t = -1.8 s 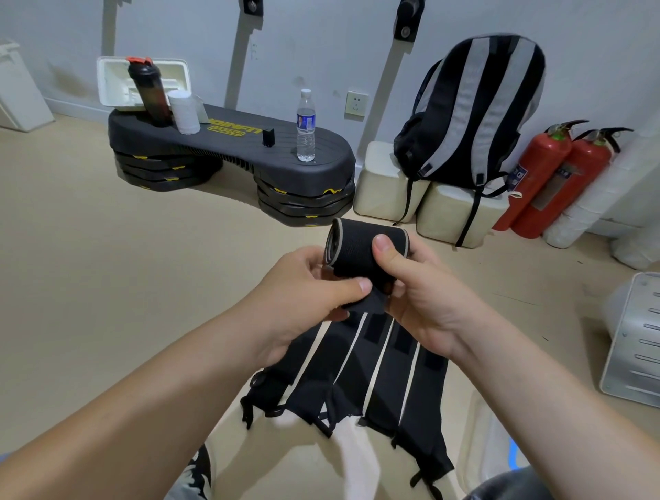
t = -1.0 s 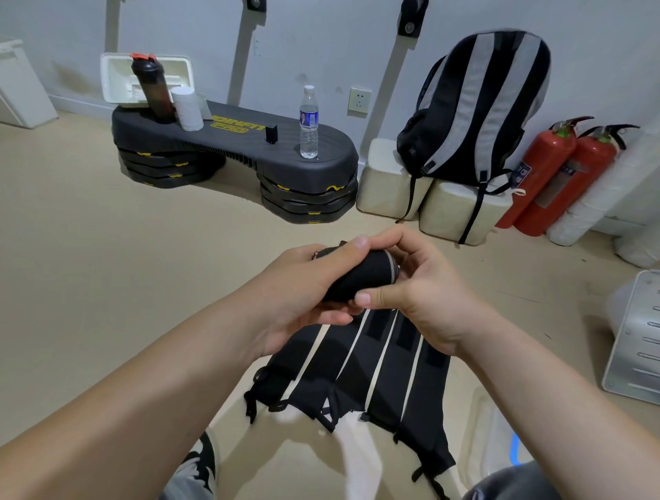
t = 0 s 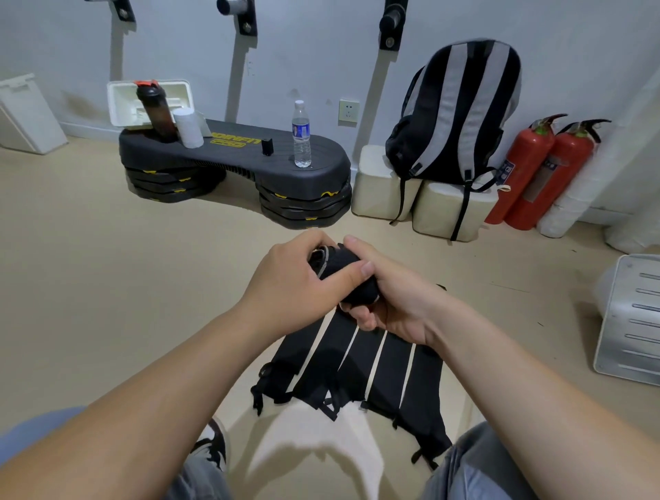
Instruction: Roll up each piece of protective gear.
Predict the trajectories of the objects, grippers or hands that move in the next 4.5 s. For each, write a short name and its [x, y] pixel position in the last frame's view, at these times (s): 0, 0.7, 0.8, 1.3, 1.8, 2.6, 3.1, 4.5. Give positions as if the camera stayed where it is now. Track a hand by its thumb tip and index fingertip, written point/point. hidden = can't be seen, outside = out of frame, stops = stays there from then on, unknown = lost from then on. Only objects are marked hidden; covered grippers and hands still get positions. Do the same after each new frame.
black wrist wrap with grey edging: [344, 274] [297, 329] [300, 336] [244, 362] [237, 367] [228, 375] stops
black wrist wrap with white and yellow logo: [296, 347] [296, 347] [296, 347] [296, 347] [296, 347] [307, 291] [302, 281] [327, 279]
left hand: [369, 266]/[337, 264] [296, 343]/[289, 328] [301, 352]/[294, 336] [242, 367]/[232, 358] [245, 362]/[243, 341] [291, 364]/[271, 362] [295, 329]/[291, 328] [319, 237]/[336, 256]
right hand: [340, 239]/[331, 280] [294, 325]/[303, 317] [300, 336]/[312, 330] [282, 351]/[288, 359] [304, 364]/[302, 368] [330, 375]/[325, 382] [325, 351]/[325, 369] [330, 241]/[321, 250]

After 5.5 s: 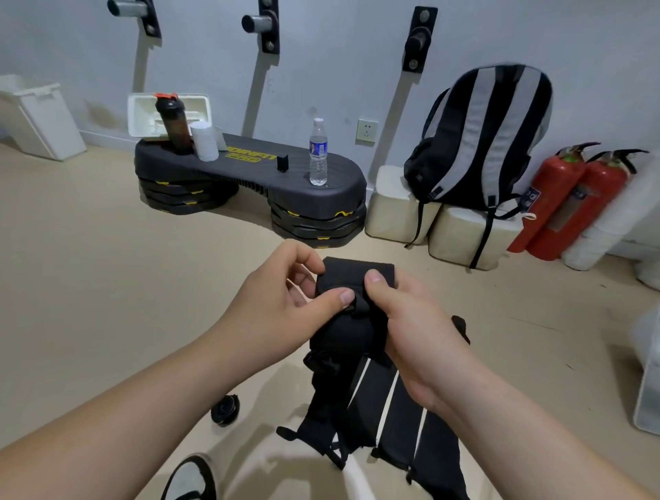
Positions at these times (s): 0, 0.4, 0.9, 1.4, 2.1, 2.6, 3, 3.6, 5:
black wrist wrap with white and yellow logo: [351, 314] [346, 318] [331, 321] [358, 317] [345, 299] [342, 330] [340, 332] [339, 344] [337, 337]
left hand: [349, 294]/[322, 273] [340, 286]/[334, 267] [340, 281]/[333, 283] [305, 300]/[349, 270] [328, 280]/[343, 269] [338, 289]/[333, 261] [303, 252]/[313, 244] [316, 274]/[327, 248] [307, 280]/[316, 276]
right hand: [366, 276]/[347, 281] [362, 271]/[347, 279] [343, 303]/[347, 266] [362, 294]/[349, 272] [354, 301]/[345, 264] [342, 299]/[328, 288] [345, 295]/[327, 290] [340, 293]/[324, 297] [343, 300]/[327, 300]

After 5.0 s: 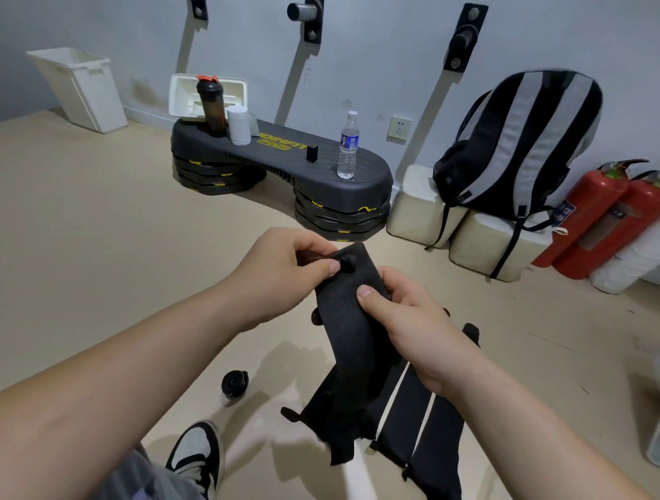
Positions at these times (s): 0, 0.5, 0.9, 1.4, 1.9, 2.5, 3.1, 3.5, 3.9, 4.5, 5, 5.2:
black wrist wrap with white and yellow logo: [353, 325] [360, 327] [363, 328] [357, 334] [359, 335] [354, 335] [374, 321] [371, 328] [367, 329] [368, 331] [356, 326] [355, 328]
left hand: [330, 266]/[339, 263] [340, 268]/[342, 276] [345, 269]/[357, 266] [345, 285]/[345, 283] [358, 284]/[367, 272] [352, 287]/[360, 279] [347, 280]/[333, 286] [361, 293]/[361, 296] [351, 284]/[356, 274] [354, 279]/[357, 251] [340, 278]/[367, 258] [337, 275]/[368, 261]
right hand: [363, 289]/[348, 288] [371, 284]/[357, 279] [370, 288]/[356, 284] [365, 292]/[348, 286] [374, 288]/[353, 283] [368, 270]/[355, 279] [396, 260]/[380, 266] [396, 264]/[382, 271] [391, 263]/[377, 272] [388, 266]/[375, 276] [381, 257]/[368, 269] [381, 265]/[356, 270]

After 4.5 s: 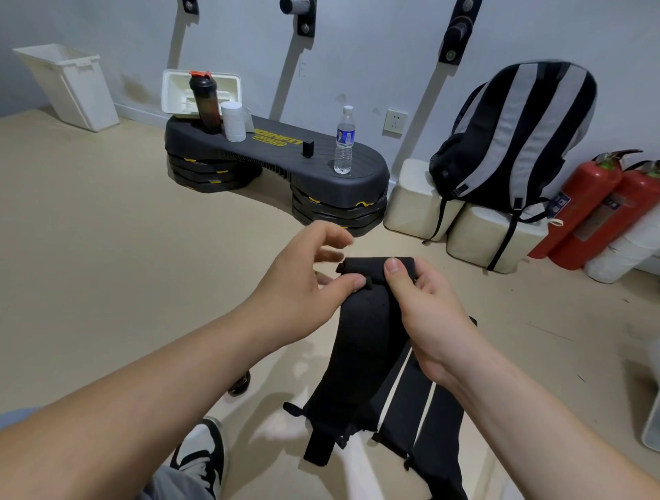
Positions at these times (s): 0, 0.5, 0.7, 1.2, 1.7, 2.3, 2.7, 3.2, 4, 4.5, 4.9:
black wrist wrap with white and yellow logo: [369, 325] [358, 320] [357, 323] [370, 323] [362, 318] [362, 323] [361, 316] [356, 317] [352, 320] [356, 316] [361, 327]
left hand: [355, 274]/[357, 247] [341, 273]/[367, 253] [338, 271]/[368, 256] [361, 270]/[360, 242] [351, 277]/[367, 249] [356, 253]/[364, 254] [357, 265]/[367, 269] [366, 276]/[367, 248] [363, 270]/[365, 253] [357, 243]/[362, 273] [358, 237]/[360, 258]
right hand: [388, 261]/[375, 271] [381, 252]/[369, 263] [382, 260]/[357, 265] [384, 263]/[382, 261] [386, 257]/[369, 251] [381, 281]/[371, 261] [369, 286]/[366, 254] [373, 288]/[374, 249] [380, 254]/[342, 265] [368, 284]/[360, 279] [361, 261]/[357, 246]

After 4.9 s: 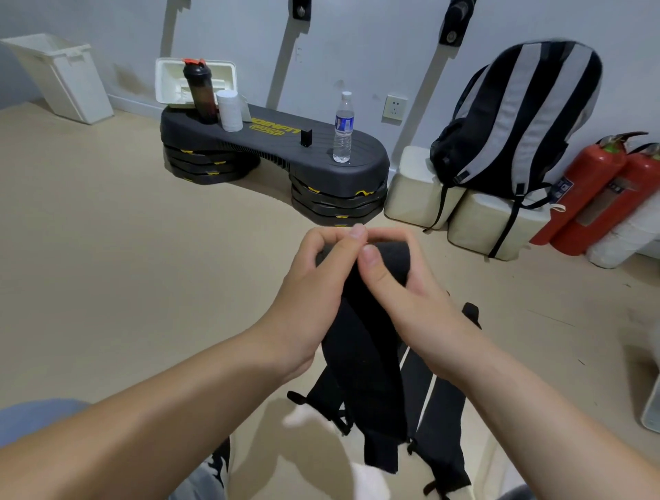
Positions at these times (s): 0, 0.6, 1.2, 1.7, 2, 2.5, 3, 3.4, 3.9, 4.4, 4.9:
black wrist wrap with white and yellow logo: [365, 314] [361, 305] [355, 302] [351, 298] [358, 290] [360, 286] [371, 288] [373, 301] [365, 284] [369, 294] [368, 287]
left hand: [360, 224]/[362, 245] [359, 214]/[360, 253] [337, 209]/[359, 249] [364, 222]/[365, 243] [365, 235]/[364, 225] [364, 216]/[371, 244] [371, 228]/[367, 244] [385, 257]/[373, 226] [379, 234]/[382, 261] [387, 273]/[355, 238] [364, 222]/[363, 256]
right hand: [364, 247]/[359, 234] [360, 244]/[364, 232] [356, 268]/[366, 247] [355, 272]/[374, 233] [385, 241]/[361, 244] [376, 279]/[374, 226] [402, 222]/[360, 238] [390, 238]/[372, 239] [370, 294]/[372, 237] [386, 233]/[350, 252] [368, 249]/[367, 244]

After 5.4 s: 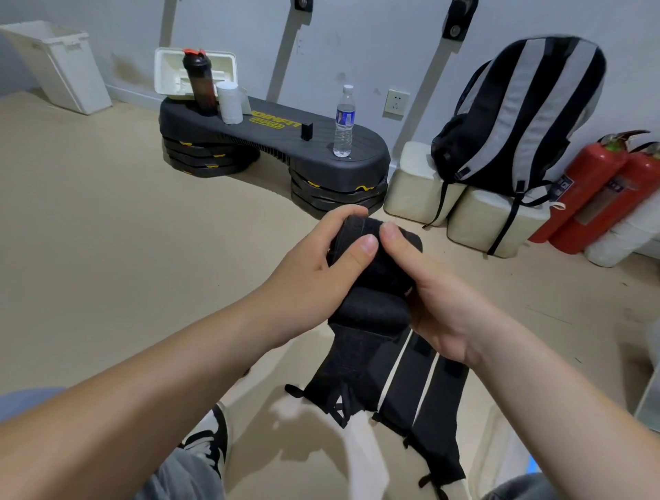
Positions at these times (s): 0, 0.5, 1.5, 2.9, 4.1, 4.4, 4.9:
black wrist wrap with white and yellow logo: [377, 273] [392, 260] [389, 248] [384, 258] [373, 280] [372, 287] [368, 301]
left hand: [372, 237]/[374, 212] [378, 274]/[369, 276] [350, 218]/[364, 256] [365, 289]/[373, 228] [357, 318]/[359, 265] [352, 321]/[365, 266] [380, 334]/[370, 262]
right hand: [381, 230]/[348, 250] [413, 216]/[388, 229] [381, 268]/[399, 216] [382, 251]/[367, 243] [346, 314]/[365, 274] [352, 312]/[368, 278] [386, 281]/[363, 292]

